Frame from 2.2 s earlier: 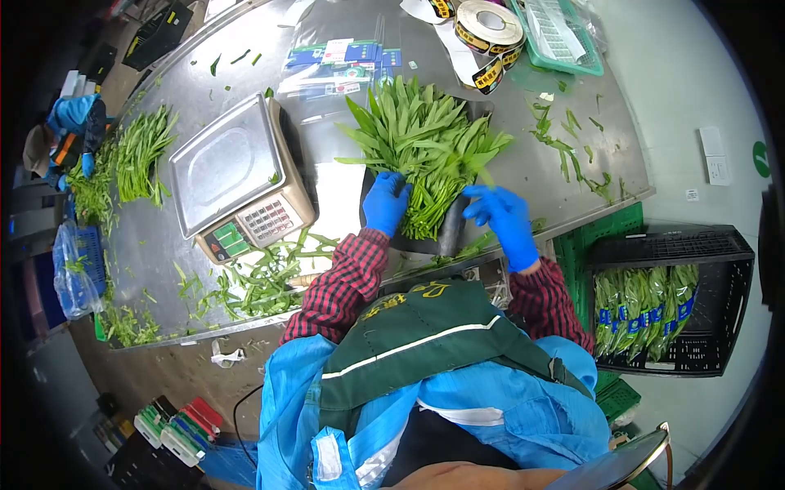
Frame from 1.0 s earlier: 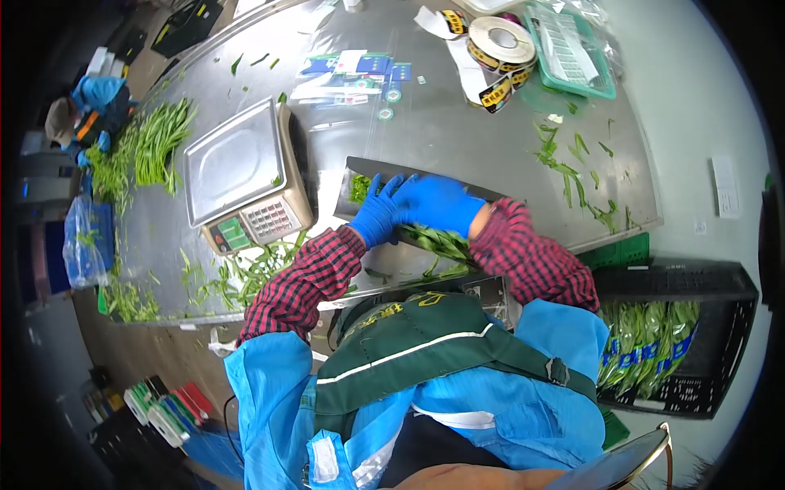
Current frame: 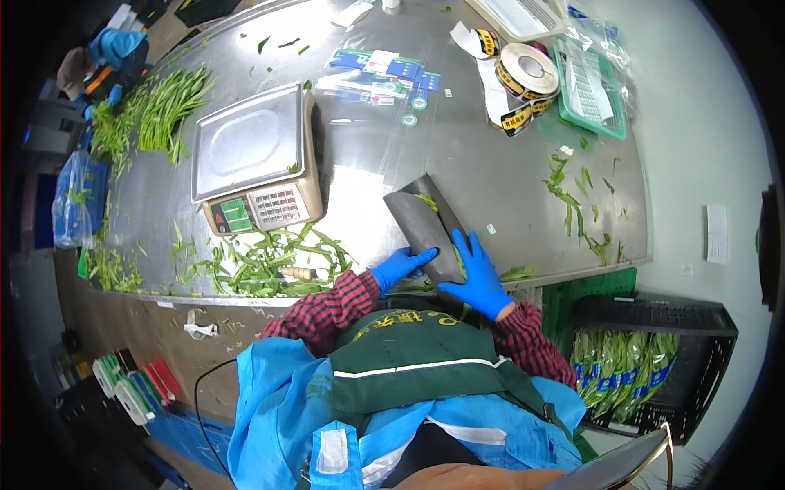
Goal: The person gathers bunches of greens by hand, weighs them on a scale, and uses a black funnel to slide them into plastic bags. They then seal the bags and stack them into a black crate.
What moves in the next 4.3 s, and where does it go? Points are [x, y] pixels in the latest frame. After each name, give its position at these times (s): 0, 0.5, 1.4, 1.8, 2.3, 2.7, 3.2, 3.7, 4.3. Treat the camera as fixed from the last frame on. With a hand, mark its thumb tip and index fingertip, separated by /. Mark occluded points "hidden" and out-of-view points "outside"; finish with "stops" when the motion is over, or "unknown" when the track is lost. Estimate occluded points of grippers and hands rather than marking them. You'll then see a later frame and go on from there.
bunch of leafy greens: [442, 233] [491, 271] [454, 268] [455, 274] [451, 240] [457, 218] [501, 236] [439, 249] [429, 245]
black funnel sheet: [427, 229] [473, 273] [444, 268] [440, 276] [434, 242] [441, 228] [484, 237] [432, 233] [429, 247]
clear labeled plastic bag: [368, 129] [380, 142] [398, 158] [411, 181] [423, 161] [428, 161] [484, 159] [455, 182] [451, 196]
stack of clear labeled bags: [378, 76] [378, 76] [378, 76] [378, 76] [378, 76] [383, 92] [381, 88] [376, 83] [376, 83]
left hand: [431, 249]/[428, 256] [403, 178]/[404, 158] [420, 199]/[422, 193] [441, 220]/[447, 213] [431, 236]/[416, 195] [383, 163]/[382, 146] [388, 168]/[379, 148] [417, 248]/[415, 222] [413, 214]/[418, 203]
right hand: [445, 283]/[457, 232] [458, 321]/[497, 295] [449, 319]/[471, 287] [443, 316]/[467, 285] [422, 259]/[473, 233] [427, 255]/[475, 227] [467, 250]/[515, 233] [471, 243]/[471, 239] [471, 247]/[475, 242]

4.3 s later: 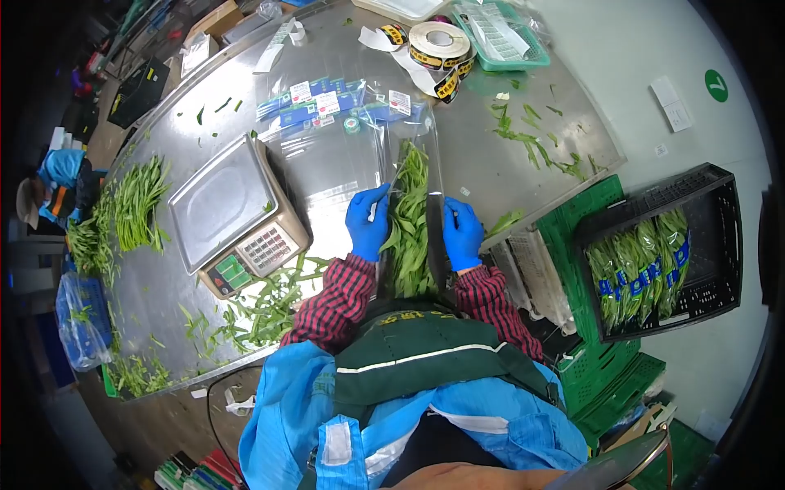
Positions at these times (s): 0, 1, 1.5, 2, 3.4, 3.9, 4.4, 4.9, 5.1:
bunch of leafy greens: [410, 220] [399, 223] [413, 231] [395, 227] [408, 216] [419, 182] [370, 221] [370, 219] [358, 229]
black funnel sheet: [411, 223] [398, 226] [397, 229] [393, 229] [399, 220] [417, 177] [414, 213] [401, 190] [401, 179]
clear labeled plastic bag: [407, 165] [389, 186] [382, 183] [377, 181] [398, 198] [417, 192] [386, 230] [360, 232] [352, 239]
left hand: [384, 199]/[384, 188] [373, 219]/[372, 206] [362, 217]/[366, 214] [354, 209]/[347, 197] [369, 266]/[374, 268] [305, 187]/[320, 203] [371, 305]/[315, 203] [366, 252]/[341, 186] [367, 268]/[322, 199]
right hand: [449, 208]/[449, 202] [415, 255]/[412, 241] [431, 212]/[435, 201] [431, 217]/[431, 216] [442, 267]/[441, 268] [506, 153]/[492, 160] [470, 186]/[470, 207] [404, 261]/[381, 247] [398, 283]/[370, 269]

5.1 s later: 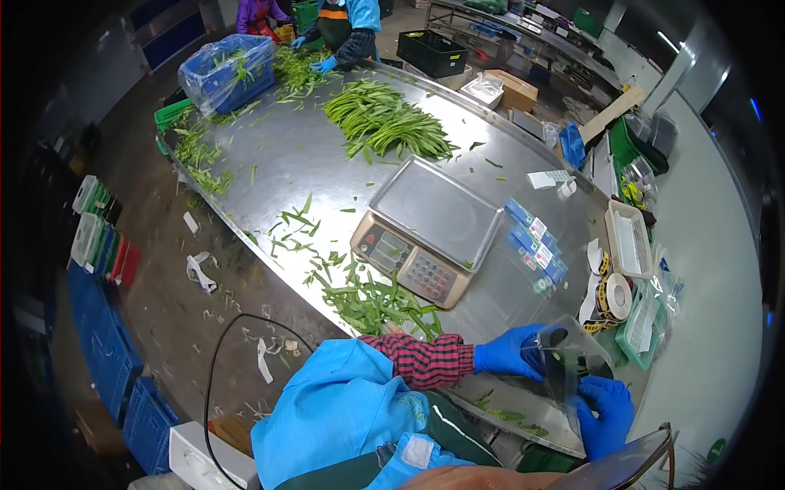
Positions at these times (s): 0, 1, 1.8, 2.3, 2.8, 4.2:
bunch of leafy greens: [577, 365] [572, 399] [499, 380] [505, 394] [506, 407] [499, 409]
black funnel sheet: [570, 358] [737, 347] [583, 332] stops
clear labeled plastic bag: [567, 365] [574, 407] [495, 390] [498, 411] [496, 425] [487, 423]
left hand: [537, 381]/[558, 328] [559, 385]/[567, 370] [468, 374]/[466, 362] [474, 396]/[470, 380] [445, 445]/[447, 448] [430, 433]/[449, 429]

